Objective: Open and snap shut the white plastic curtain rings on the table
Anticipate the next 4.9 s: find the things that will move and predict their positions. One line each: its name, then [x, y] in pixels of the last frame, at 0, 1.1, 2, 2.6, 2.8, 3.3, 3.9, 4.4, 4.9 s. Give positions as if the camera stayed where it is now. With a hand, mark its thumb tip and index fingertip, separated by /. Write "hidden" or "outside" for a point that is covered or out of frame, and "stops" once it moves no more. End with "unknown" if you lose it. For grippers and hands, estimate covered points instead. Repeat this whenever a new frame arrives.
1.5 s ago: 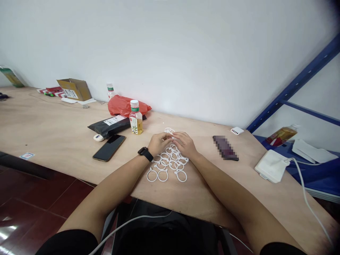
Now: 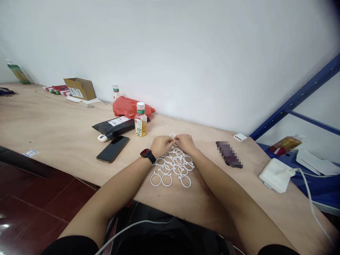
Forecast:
white plastic curtain ring: [173, 139] [181, 139] [183, 141] hidden hidden hidden hidden hidden hidden
left hand: [174, 142]/[174, 143] [174, 145]/[175, 141] [173, 144]/[173, 140] [180, 143]/[182, 140] [181, 146]/[183, 146] [182, 146]/[182, 146] [181, 146]/[181, 146] [180, 149]/[180, 149] [179, 147]/[180, 145]
right hand: [175, 141]/[174, 141] [185, 136]/[185, 135] [187, 134]/[184, 134] [184, 140]/[183, 140] [184, 144]/[183, 144] [184, 144]/[182, 145] [188, 139]/[185, 138] [187, 145]/[186, 146] [188, 142]/[187, 142]

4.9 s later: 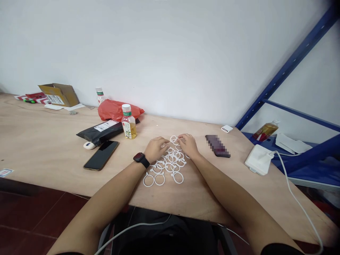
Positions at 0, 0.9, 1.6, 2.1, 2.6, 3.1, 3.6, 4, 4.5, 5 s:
pile of white plastic curtain rings: [167, 164] [167, 164] [167, 164] [167, 164] [167, 164] [167, 164] [168, 164] [176, 161] stops
left hand: [170, 145]/[170, 143] [171, 143]/[173, 143] [167, 144]/[169, 144] [167, 141]/[169, 135] [166, 140]/[167, 140] [167, 146]/[166, 139] [158, 180]/[160, 151] [174, 173]/[173, 149] [173, 178]/[171, 149] [175, 150]/[171, 139]
right hand: [178, 139]/[177, 139] [173, 141]/[171, 143] [175, 144]/[175, 141] [175, 142]/[173, 141] [172, 144]/[171, 145] [176, 145]/[175, 145] [176, 176]/[172, 149] [179, 174]/[175, 149] [182, 176]/[179, 148] [180, 144]/[180, 140]

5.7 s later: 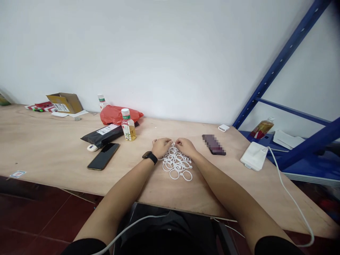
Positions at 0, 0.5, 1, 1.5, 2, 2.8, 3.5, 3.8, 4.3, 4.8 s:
white plastic curtain ring: [173, 146] [171, 144] [171, 141] [181, 143] [186, 142] [186, 142] hidden hidden hidden hidden
white plastic curtain ring: hidden hidden hidden hidden [172, 149] [173, 144] [174, 145] [176, 141] [182, 141] [179, 139]
left hand: [172, 141]/[172, 142] [170, 143]/[171, 142] [168, 143]/[170, 139] [168, 149]/[168, 150] [169, 148]/[170, 147] [170, 143]/[170, 142] [175, 145]/[173, 146] [173, 144]/[172, 142] [168, 146]/[168, 147] [169, 144]/[169, 145]
right hand: [176, 144]/[175, 145] [172, 144]/[170, 144] [174, 141]/[172, 141] [178, 143]/[177, 141] [173, 148]/[172, 148] [174, 144]/[172, 144] [178, 145]/[173, 145] [180, 140]/[175, 138] [190, 140]/[186, 137] [181, 140]/[180, 139]

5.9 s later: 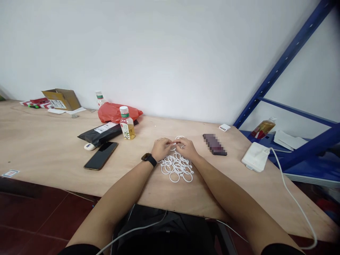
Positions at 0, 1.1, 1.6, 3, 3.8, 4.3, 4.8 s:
white plastic curtain ring: hidden [162, 151] [166, 147] [175, 143] [168, 143] [166, 139] [166, 139]
white plastic curtain ring: hidden hidden hidden hidden [178, 150] [176, 148] [174, 144]
left hand: [174, 144]/[173, 144] [163, 151]/[163, 152] [164, 150]/[163, 148] [174, 145]/[175, 148] [170, 146]/[171, 143] [171, 146]/[173, 146] [173, 145]/[176, 145]
right hand: [177, 144]/[173, 143] [180, 141]/[176, 139] [174, 148]/[169, 145] [180, 144]/[176, 145] [186, 148]/[179, 146] [181, 147]/[180, 147] [176, 145]/[175, 146]

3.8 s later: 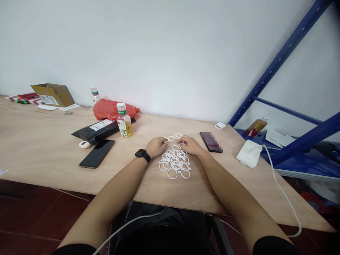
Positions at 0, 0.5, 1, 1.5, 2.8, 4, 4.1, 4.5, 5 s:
white plastic curtain ring: [175, 147] [174, 145] [172, 142] [169, 143] [171, 142] stops
left hand: [168, 143]/[169, 141] [169, 144]/[171, 143] [171, 142]/[174, 142] [167, 142]/[170, 142] [169, 143]/[170, 144] [173, 146]/[173, 144] stops
right hand: [183, 146]/[177, 143] [179, 144]/[177, 144] [174, 142]/[173, 144] [171, 144]/[170, 146] [175, 143]/[171, 141] [175, 143]/[172, 142] stops

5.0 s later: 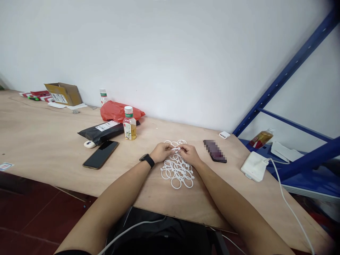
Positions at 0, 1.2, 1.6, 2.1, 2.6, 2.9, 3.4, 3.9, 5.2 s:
white plastic curtain ring: [176, 149] [176, 145] [176, 147] [176, 149] [176, 150] [175, 148] [168, 146] hidden hidden
left hand: [177, 153]/[176, 151] [175, 150]/[173, 145] [177, 151]/[175, 145] [177, 151]/[176, 151] [177, 152]/[175, 153] [175, 150]/[173, 151] [170, 149]/[172, 144] [174, 156]/[174, 157] [177, 152]/[176, 152]
right hand: [179, 150]/[176, 149] [182, 146]/[177, 142] [177, 151]/[173, 149] [178, 150]/[175, 149] [178, 151]/[175, 150] [180, 149]/[176, 146] [178, 155]/[176, 156] [180, 152]/[175, 150] [181, 150]/[178, 151]

